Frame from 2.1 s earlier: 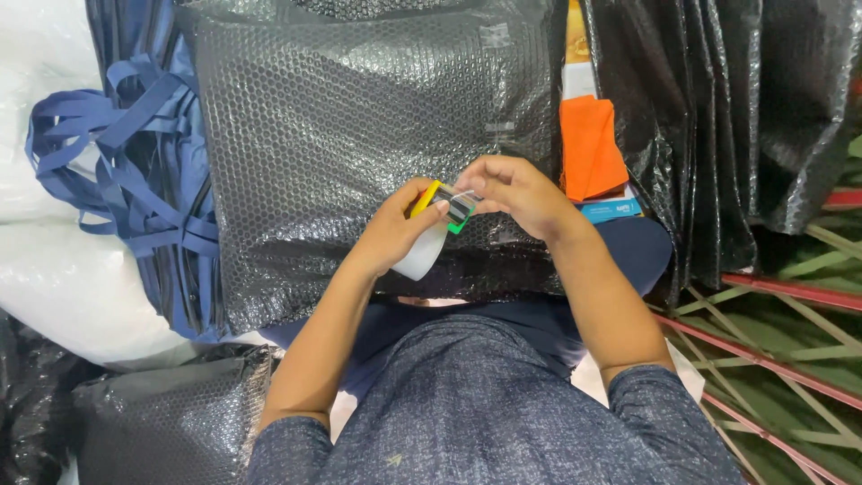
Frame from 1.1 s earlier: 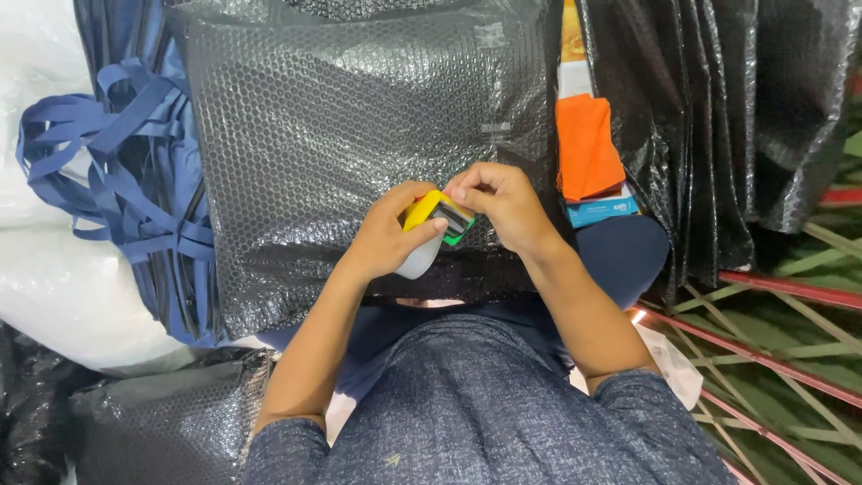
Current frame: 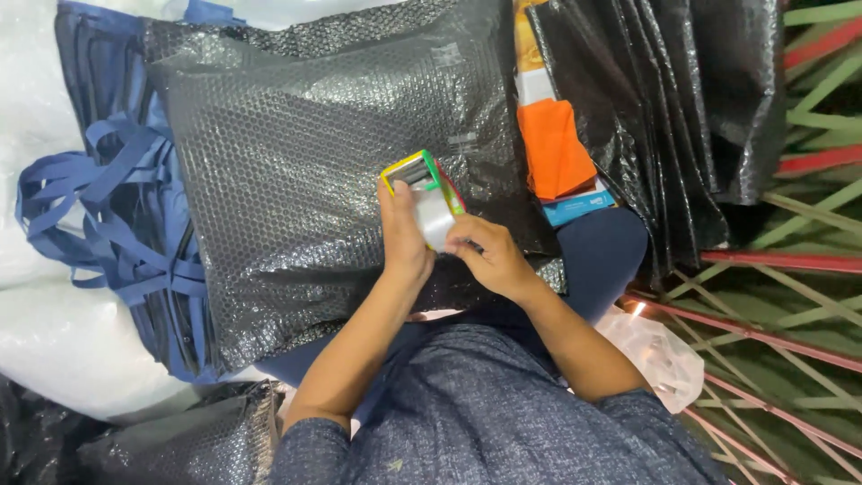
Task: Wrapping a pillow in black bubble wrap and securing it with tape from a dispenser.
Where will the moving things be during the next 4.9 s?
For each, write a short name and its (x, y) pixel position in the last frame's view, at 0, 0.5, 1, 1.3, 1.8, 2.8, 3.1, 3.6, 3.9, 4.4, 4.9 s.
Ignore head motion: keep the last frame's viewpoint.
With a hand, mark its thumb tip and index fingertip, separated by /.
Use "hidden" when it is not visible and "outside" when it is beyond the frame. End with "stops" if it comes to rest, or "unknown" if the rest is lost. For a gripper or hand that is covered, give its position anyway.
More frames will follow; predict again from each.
tape dispenser with clear tape roll: (428, 202) (562, 146) (595, 116) (570, 133) stops
small piece of clear tape: hidden hidden hidden hidden (464, 233) (425, 226) (427, 230) (507, 229) (496, 274) (492, 274) (499, 268)
left hand: (396, 188)/(401, 168) (414, 174)/(415, 150) (425, 256)/(430, 233) (475, 240)/(459, 199) (462, 241)/(463, 231) (412, 222)/(414, 214) (419, 225)/(421, 218) (439, 288)/(446, 273) (446, 278)/(464, 262) (440, 276)/(459, 262) (438, 292)/(452, 291)
right hand: (446, 247)/(444, 242) (556, 182)/(550, 183) (569, 147)/(575, 137) (514, 192)/(512, 163) (469, 220)/(470, 180) (454, 230)/(440, 231) (435, 234)/(435, 234) (511, 239)/(518, 226) (502, 277)/(506, 271) (495, 286)/(498, 269) (512, 269)/(506, 267)

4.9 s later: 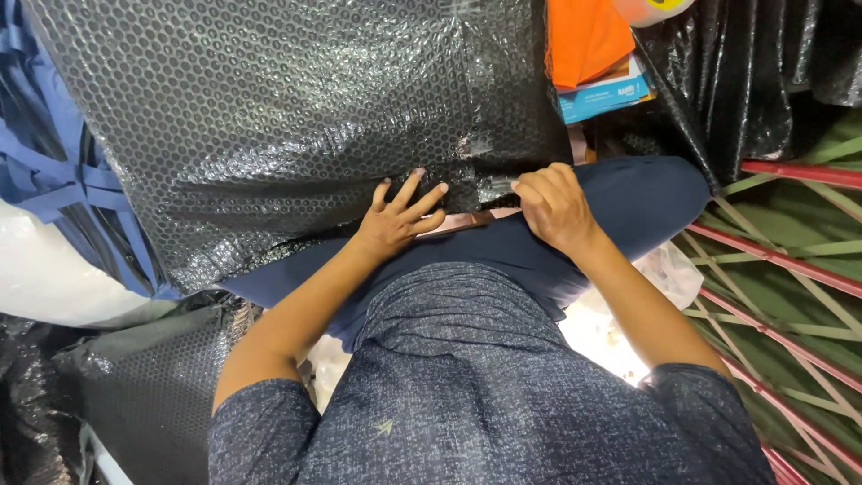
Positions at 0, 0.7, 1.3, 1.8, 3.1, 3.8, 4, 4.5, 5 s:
small piece of clear tape: (502, 186) (501, 198) (563, 171) (615, 147) (476, 185) (477, 168) (477, 161) (485, 201) (484, 209)
left hand: (428, 208)/(444, 208) (434, 203)/(445, 200) (441, 225)/(442, 205) (464, 213)/(465, 190) (454, 205)/(469, 192) (460, 194)/(449, 178) (450, 188)/(447, 173) (442, 190)/(452, 180) (443, 192)/(461, 174)
right hand: (519, 187)/(511, 184) (508, 204)/(511, 196) (535, 199)/(592, 164) (560, 181)/(616, 160) (490, 199)/(485, 180) (491, 175)/(493, 162) (490, 170)/(495, 157) (491, 204)/(491, 195) (489, 212)/(493, 206)

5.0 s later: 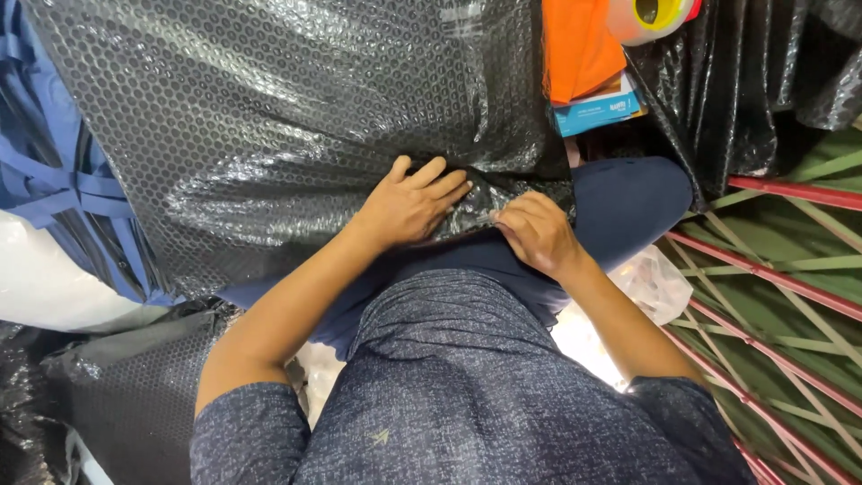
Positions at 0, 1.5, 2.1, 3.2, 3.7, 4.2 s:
small piece of clear tape: (489, 217) (494, 159) (515, 128) (485, 161) (470, 139) (468, 135)
left hand: (448, 199)/(466, 182) (451, 176)/(450, 163) (450, 170)/(450, 167) (446, 147)/(449, 129) (447, 142)/(458, 127) (452, 143)/(455, 112)
right hand: (494, 220)/(498, 215) (500, 175)/(507, 151) (512, 152)/(525, 124) (483, 170)/(502, 154) (481, 143)/(485, 141) (484, 139)/(481, 138)

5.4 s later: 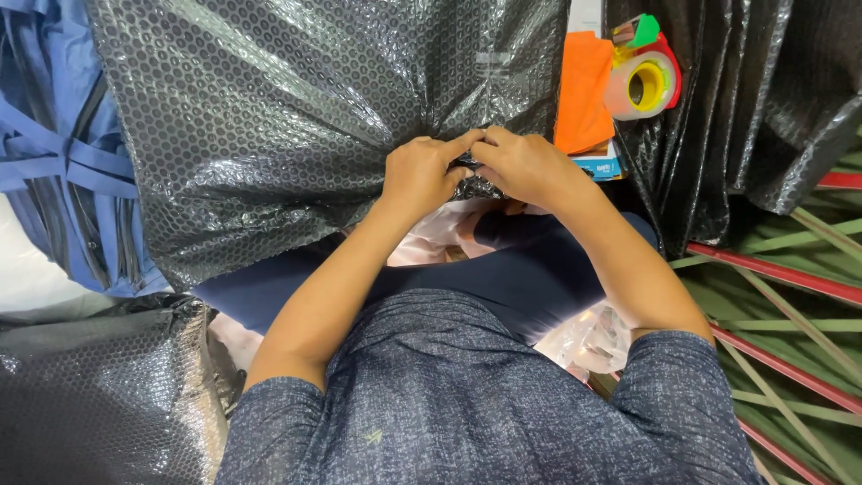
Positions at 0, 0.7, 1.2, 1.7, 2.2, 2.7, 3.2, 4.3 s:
left hand: (467, 174)/(477, 137) (467, 176)/(478, 131) (467, 175)/(479, 131) (467, 176)/(479, 120) (467, 178)/(467, 109) (468, 174)/(477, 136) stops
right hand: (484, 169)/(477, 148) (486, 170)/(482, 155) (493, 171)/(491, 158) (488, 181)/(485, 165) (488, 168)/(468, 147) (490, 166)/(481, 139) (490, 166)/(485, 139) (491, 147)/(507, 123)

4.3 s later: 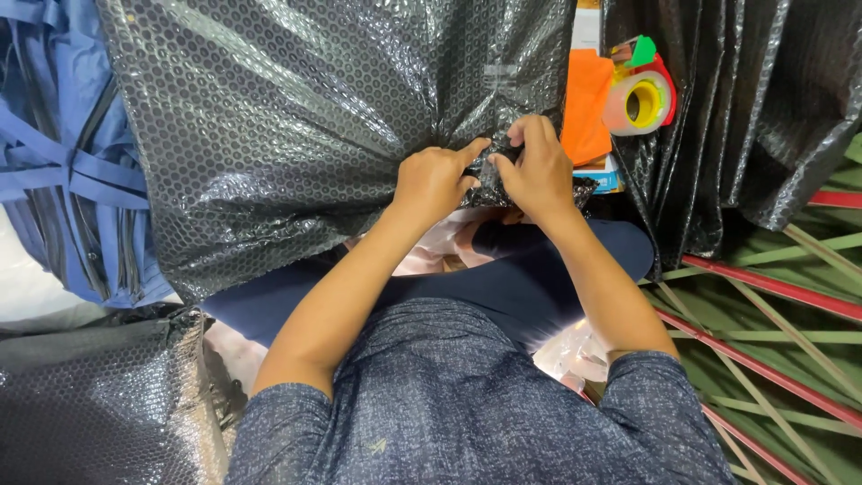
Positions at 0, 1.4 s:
pillow in black bubble wrap: (334, 110) (342, 86)
left hand: (476, 184)/(482, 140) (464, 204)/(482, 164)
right hand: (496, 157)/(513, 135) (482, 204)/(478, 174)

